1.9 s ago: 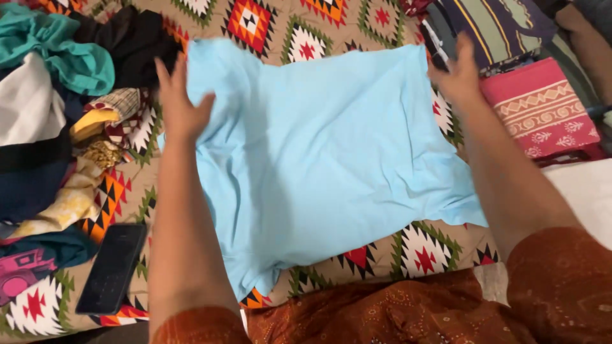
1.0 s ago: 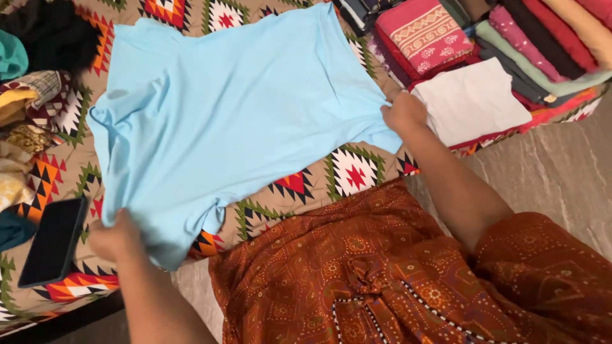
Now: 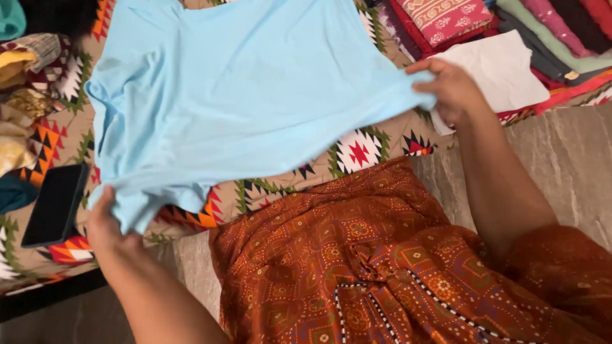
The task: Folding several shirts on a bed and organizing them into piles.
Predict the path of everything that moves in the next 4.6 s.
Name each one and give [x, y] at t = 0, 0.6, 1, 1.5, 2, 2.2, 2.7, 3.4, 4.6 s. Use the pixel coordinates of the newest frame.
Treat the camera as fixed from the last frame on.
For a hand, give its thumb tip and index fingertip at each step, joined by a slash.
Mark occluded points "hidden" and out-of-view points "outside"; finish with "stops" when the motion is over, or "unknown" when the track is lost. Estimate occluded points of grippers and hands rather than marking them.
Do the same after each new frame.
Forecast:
light blue t-shirt: [239, 91] [227, 75] [230, 73] outside outside [225, 27] [238, 94] [222, 40] [248, 78]
left hand: [118, 187]/[124, 181] [191, 183]/[169, 166] [109, 192]/[121, 181] outside outside [3, 182]/outside [122, 230]/[128, 230] [125, 155]/[115, 159] [126, 156]/[121, 170]
right hand: [413, 91]/[408, 73] [392, 81]/[395, 70] [436, 63]/[440, 54] outside outside [449, 33]/[451, 25] [415, 123]/[412, 120] [370, 67]/[385, 68] [324, 88]/[330, 68]

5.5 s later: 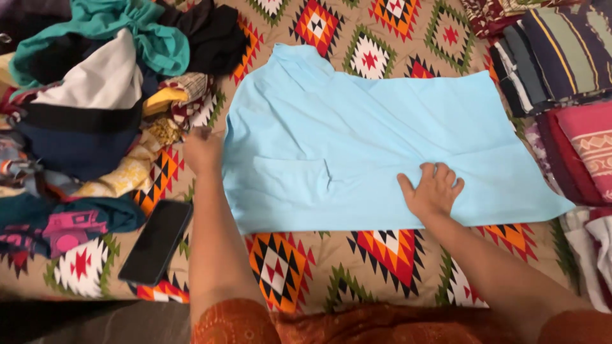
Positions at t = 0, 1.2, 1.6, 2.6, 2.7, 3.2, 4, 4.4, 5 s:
light blue t-shirt: [368, 153] [370, 157] [366, 160] [363, 172] [358, 172] [344, 159] [342, 143] [342, 143] [360, 141]
left hand: [218, 138]/[206, 130] [236, 131]/[240, 121] [218, 122]/[208, 123] [257, 98]/[245, 93] [263, 96]/[256, 92] [247, 80]/[239, 76] [260, 184]/[242, 168] [217, 207]/[171, 217] [202, 212]/[191, 213]
right hand: [400, 178]/[423, 167] [399, 184]/[422, 171] [399, 184]/[423, 171] [424, 112]/[423, 95] [434, 100]/[433, 79] [470, 85]/[467, 63] [433, 174]/[448, 149] [466, 195]/[471, 178] [496, 202]/[499, 195]

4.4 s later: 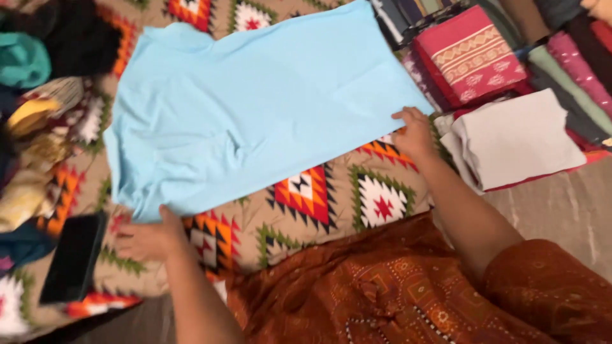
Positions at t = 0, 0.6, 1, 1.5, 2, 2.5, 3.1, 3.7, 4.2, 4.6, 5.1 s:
light blue t-shirt: [263, 110] [281, 105] [284, 113] [294, 116] [293, 119] [272, 116] [273, 126] [270, 118] [273, 113] [266, 133] [267, 141]
left hand: [163, 207]/[116, 229] [148, 216]/[138, 221] [145, 230]/[121, 234] [137, 191]/[126, 191] [126, 182]/[118, 185] [172, 194]/[153, 185] [149, 190]/[154, 162] [157, 231]/[172, 245] [148, 211]/[142, 202] [128, 243]/[128, 240] [239, 194]/[210, 179]
right hand: [395, 134]/[396, 117] [420, 133]/[421, 126] [425, 144]/[426, 140] [267, 188]/[254, 162] [267, 195]/[255, 171] [300, 146]/[290, 131] [414, 112]/[415, 107] [429, 162]/[439, 154] [428, 128]/[428, 126] [433, 159]/[433, 161] [331, 155]/[335, 132]

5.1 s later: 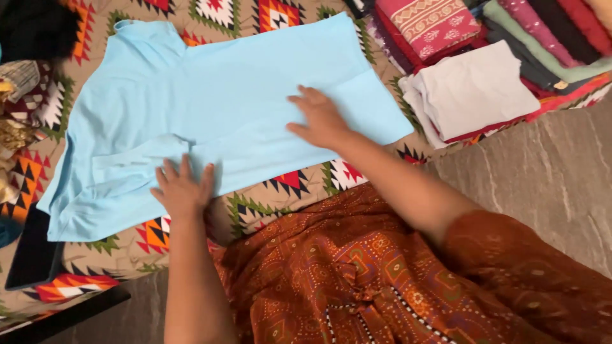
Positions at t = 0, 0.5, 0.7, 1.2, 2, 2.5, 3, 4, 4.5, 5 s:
light blue t-shirt: [229, 115] [229, 115] [229, 115] [231, 110] [232, 118] [230, 129] [242, 130] [266, 114] [280, 114] [268, 110]
left hand: [209, 170]/[179, 157] [231, 182]/[214, 167] [244, 185]/[238, 176] [243, 182]/[241, 180] [273, 177]/[252, 148] [272, 184]/[250, 152] [248, 135]/[225, 118] [183, 160]/[158, 155] [146, 206]/[126, 192] [149, 197]/[137, 183]
right hand: [296, 124]/[299, 101] [366, 129]/[381, 105] [384, 145]/[384, 133] [385, 139]/[390, 137] [343, 119]/[355, 92] [352, 62]/[354, 61] [370, 40]/[366, 18] [333, 112]/[343, 86] [207, 151]/[203, 140] [188, 135]/[185, 125]

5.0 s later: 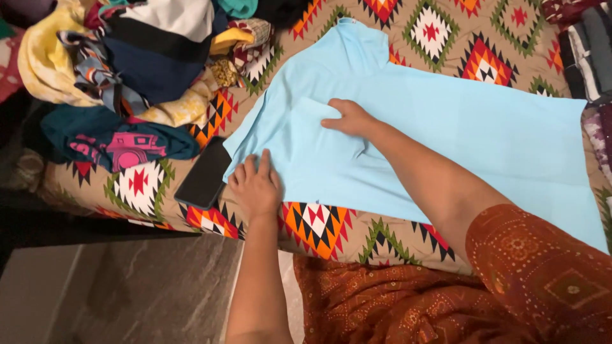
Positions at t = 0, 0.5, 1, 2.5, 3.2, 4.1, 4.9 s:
light blue t-shirt: [406, 143] [408, 139] [407, 146] [416, 141] [411, 144] [411, 144] [394, 168]
left hand: [269, 170]/[266, 154] [262, 153]/[259, 140] [265, 142]/[269, 157] [271, 136]/[264, 125] [313, 153]/[301, 133] [298, 139]/[284, 120] [339, 56]/[323, 51]
right hand: [322, 130]/[322, 119] [339, 130]/[335, 119] [322, 174]/[323, 169] [534, 196]/[540, 184] [493, 195]/[504, 174] [528, 198]/[537, 195] [547, 135]/[554, 128]

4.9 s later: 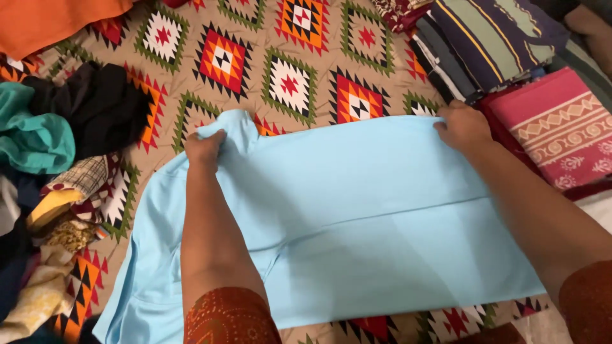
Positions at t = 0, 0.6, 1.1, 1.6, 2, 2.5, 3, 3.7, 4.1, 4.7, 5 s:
light blue t-shirt: [320, 220] [316, 233] [307, 229] [300, 223] [299, 219] [325, 223] [343, 234] [344, 233] [337, 230] [325, 251] [333, 241]
left hand: [220, 131]/[204, 131] [145, 253]/[138, 250] [129, 271]/[127, 266] [160, 286]/[150, 266] [208, 265]/[196, 238] [225, 289]/[222, 260] [195, 215]/[193, 207] [179, 236]/[169, 220] [178, 244]/[171, 226] [189, 252]/[167, 231] [186, 250]/[169, 238]
right hand: [438, 126]/[441, 117] [472, 175]/[470, 171] [485, 194]/[480, 189] [485, 223]/[483, 214] [406, 194]/[411, 166] [355, 209]/[357, 191] [281, 212]/[278, 197] [270, 199]/[277, 194] [250, 269]/[234, 253] [253, 283]/[243, 266] [258, 228]/[248, 212]

